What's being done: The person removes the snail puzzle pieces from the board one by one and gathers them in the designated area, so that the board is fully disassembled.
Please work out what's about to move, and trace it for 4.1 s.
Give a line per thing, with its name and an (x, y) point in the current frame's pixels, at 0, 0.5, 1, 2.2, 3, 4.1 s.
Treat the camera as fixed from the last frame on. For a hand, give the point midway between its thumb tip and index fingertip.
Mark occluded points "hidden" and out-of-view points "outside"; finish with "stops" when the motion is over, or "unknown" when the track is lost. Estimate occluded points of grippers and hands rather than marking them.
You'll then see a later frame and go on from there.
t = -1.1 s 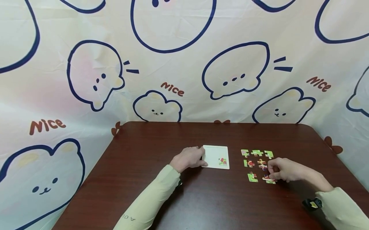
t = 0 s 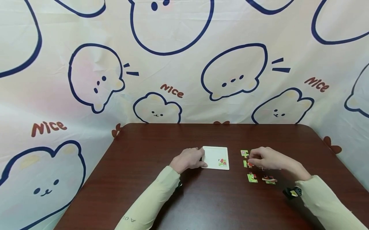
green and red corner puzzle piece: (223, 163) (223, 163) (223, 162) (226, 161) (261, 165) (286, 181)
right hand: (247, 163) (225, 158) (219, 162) (224, 159) (257, 167) (279, 178)

